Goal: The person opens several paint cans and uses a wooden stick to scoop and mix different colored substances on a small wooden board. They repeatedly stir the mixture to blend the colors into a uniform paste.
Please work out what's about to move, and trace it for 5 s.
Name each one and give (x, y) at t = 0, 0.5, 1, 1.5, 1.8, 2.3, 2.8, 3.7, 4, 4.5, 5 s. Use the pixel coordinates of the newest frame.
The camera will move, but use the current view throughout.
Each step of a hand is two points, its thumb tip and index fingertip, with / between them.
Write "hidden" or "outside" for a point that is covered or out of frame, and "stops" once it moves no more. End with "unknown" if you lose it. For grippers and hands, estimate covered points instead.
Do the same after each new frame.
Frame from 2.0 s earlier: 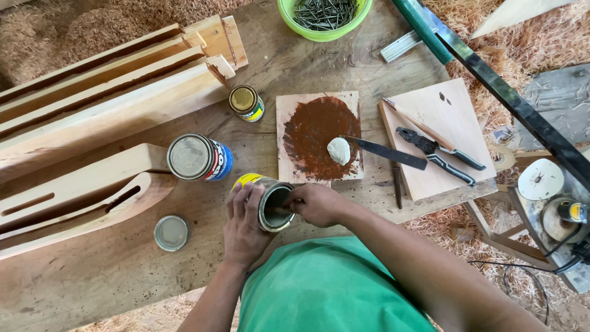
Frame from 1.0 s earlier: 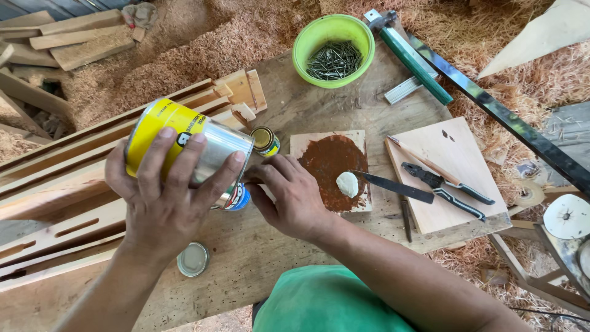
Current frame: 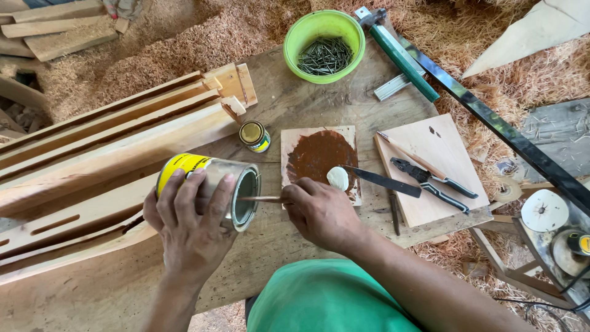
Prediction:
large silver can with yellow label: (210, 188) (220, 194) (234, 191) (283, 207) (306, 214) (300, 210) (260, 222) (255, 225) (257, 224) (263, 227) (263, 227)
silver can lid with grey underside: (180, 257) (180, 257) (180, 257) (180, 257) (180, 257) (180, 257) (180, 257) (180, 257) (180, 257) (183, 257) (192, 257)
wooden stirring stick: (267, 199) (268, 190) (279, 193) (312, 208) (332, 205) (354, 191) (360, 202) (351, 203) (351, 200) (354, 205) (371, 206)
left hand: (245, 218)/(232, 181) (256, 218)/(232, 178) (269, 216)/(245, 175) (302, 232)/(256, 186) (323, 244)/(291, 190) (318, 232)/(283, 189) (282, 237)/(242, 208) (281, 238)/(231, 218) (270, 249)/(228, 227) (210, 264)/(164, 253) (213, 264)/(182, 250)
right hand: (289, 210)/(285, 197) (284, 193)/(284, 180) (300, 199)/(294, 183) (334, 210)/(329, 194) (348, 213)/(348, 197) (364, 203)/(364, 188) (369, 215)/(360, 198) (359, 218)/(353, 201) (363, 216)/(352, 201) (369, 221)/(359, 209) (381, 209)/(372, 197)

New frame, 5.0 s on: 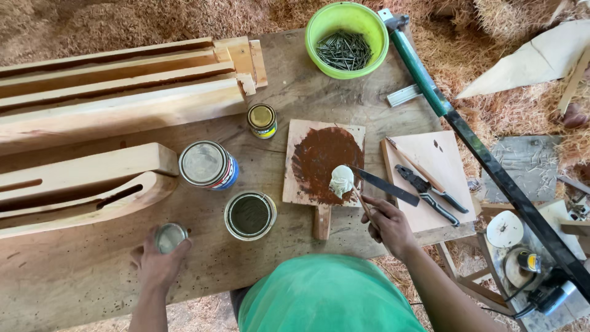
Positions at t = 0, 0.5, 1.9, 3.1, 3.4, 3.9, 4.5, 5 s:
large silver can with yellow label: (250, 215) (250, 215) (299, 154) (378, 96) stops
silver can lid with grey underside: (170, 239) (230, 214) (295, 154) (386, 86) stops
can with blue label: (212, 168) (212, 168) (212, 168) (226, 170) (264, 203) (259, 207) (259, 207) (268, 209)
silver can lid with red-stained underside: (203, 163) (203, 163) (203, 163) (219, 167) (261, 204) (243, 202) (209, 193) (209, 193)
wooden stirring stick: (363, 205) (361, 206) (362, 204) (367, 185) (363, 209) (367, 202) (366, 200) (357, 190)
left hand: (190, 248)/(153, 229) (247, 236)/(205, 207) (309, 180)/(285, 124) (243, 191)/(216, 147) (274, 228)/(262, 183) (254, 224)/(245, 179) (189, 200)/(172, 197) (273, 235)/(250, 188)
right hand: (373, 209)/(364, 197) (371, 215)/(363, 204) (374, 216)/(370, 207) (379, 200)/(375, 190) (377, 222)/(372, 212) (379, 214)/(373, 204) (374, 217)/(371, 205) (373, 212)/(365, 199)

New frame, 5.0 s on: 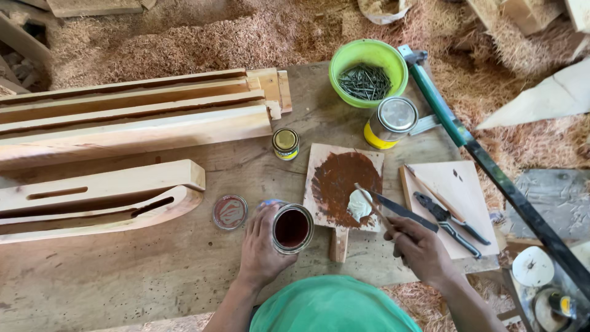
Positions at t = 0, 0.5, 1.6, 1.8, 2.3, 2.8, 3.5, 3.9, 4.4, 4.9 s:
can with blue label: (289, 226) (293, 222) (279, 224) (280, 224) (279, 224) (278, 221) (281, 229) (283, 227) stops
wooden stirring stick: (377, 211) (307, 219) (294, 226) (292, 227) (288, 220) hidden hidden (302, 229) (291, 235) (294, 235)
left hand: (293, 252)/(274, 204) (293, 250)/(286, 200) (285, 248)/(278, 200) (283, 252)/(277, 203) (284, 253)/(276, 205) (285, 255)/(279, 208) (292, 254)/(287, 215) (294, 251)/(284, 214) (292, 254)/(282, 214) (298, 252)/(287, 217)
right hand: (394, 234)/(385, 220) (321, 234)/(323, 227) (296, 231)/(295, 227) (305, 230)/(303, 229) (301, 233)/(300, 229) (300, 237)/(296, 234) (304, 236)/(304, 235) (312, 241)/(310, 235) (308, 241)/(302, 237) (316, 244)/(312, 239)

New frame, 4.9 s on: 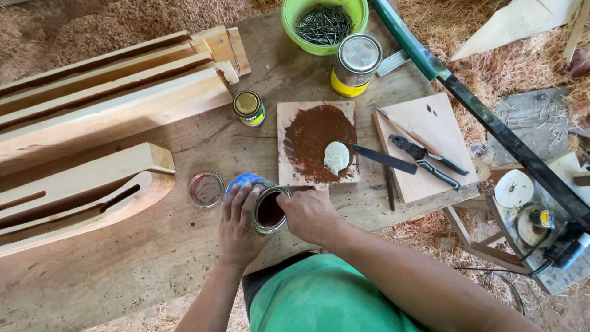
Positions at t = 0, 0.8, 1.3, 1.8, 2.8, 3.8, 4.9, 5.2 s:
can with blue label: (260, 202) (259, 204) (259, 203) (259, 204) (117, 55) (65, 37) (217, 124) (231, 127)
wooden stirring stick: (267, 207) (273, 206) (278, 203) (258, 180) (199, 115) (172, 87) (289, 123) (300, 134)
left hand: (276, 224)/(255, 191) (274, 223)/(254, 190) (276, 225)/(253, 189) (277, 223)/(254, 192) (179, 99)/(122, 45) (158, 96)/(93, 26) (257, 164)/(228, 93) (269, 170)/(235, 97)
right hand: (291, 213)/(287, 209) (285, 215)/(279, 214) (295, 210)/(293, 208) (290, 218)/(286, 217) (233, 122)/(228, 143) (198, 103)/(199, 85) (316, 137)/(317, 119) (320, 145)/(316, 125)

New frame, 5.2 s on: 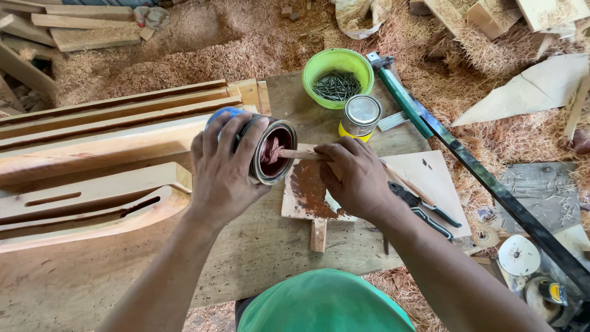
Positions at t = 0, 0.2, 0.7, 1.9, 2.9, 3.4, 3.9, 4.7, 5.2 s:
can with blue label: (254, 145) (262, 155) (277, 168) (265, 202) (250, 230) (251, 230) (251, 228) (260, 225) (266, 223)
wooden stirring stick: (306, 155) (304, 163) (309, 177) (358, 199) (344, 215) (339, 213) (341, 215) (338, 231) (332, 232)
left hand: (278, 185)/(262, 122) (285, 193)/(268, 134) (295, 200)/(292, 147) (286, 220)/(240, 184) (270, 248)/(227, 219) (270, 247)/(228, 218) (269, 246)/(228, 216) (273, 249)/(241, 209) (276, 251)/(259, 209)
right hand: (322, 165)/(319, 149) (321, 171)/(321, 160) (323, 182)/(323, 171) (368, 208)/(370, 201) (353, 235)/(347, 219) (350, 231)/(344, 217) (351, 230)/(346, 213) (351, 237)/(342, 229) (350, 243)/(345, 234)

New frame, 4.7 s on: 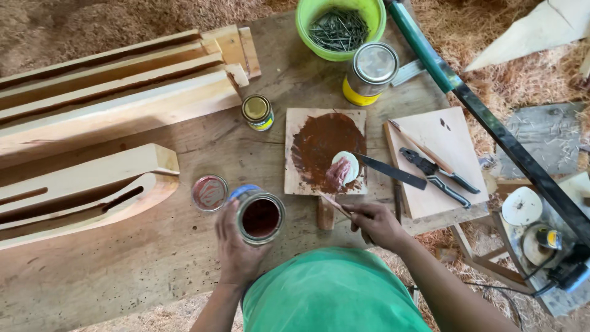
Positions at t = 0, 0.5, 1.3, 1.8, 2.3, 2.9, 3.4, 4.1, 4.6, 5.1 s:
can with blue label: (257, 214) (264, 211) (266, 211) (265, 213) (264, 216) (269, 209) (295, 210) (261, 199) (235, 215) (236, 215)
wooden stirring stick: (340, 209) (336, 213) (320, 220) (301, 222) (283, 225) (306, 218) (322, 211) (350, 196) (355, 207) (355, 207)
dark metal spatula blade: (393, 172) (393, 172) (393, 172) (393, 172) (393, 172) (393, 172) (393, 172) (393, 172) (373, 166) (365, 162)
left hand: (273, 237)/(233, 199) (277, 239)/(255, 197) (277, 239)/(259, 196) (277, 239)/(270, 202) (277, 241)/(255, 204) (281, 235)/(244, 190) (310, 241)/(274, 183) (284, 218)/(239, 183) (259, 229)/(209, 205) (257, 230)/(210, 206)
right hand: (355, 216)/(345, 206) (355, 225)/(349, 214) (345, 232)/(333, 219) (296, 227)/(296, 224) (303, 225)/(301, 223) (329, 231)/(330, 225) (349, 223)/(349, 212) (362, 211)/(365, 206) (379, 176)/(381, 155) (377, 175)/(374, 167)

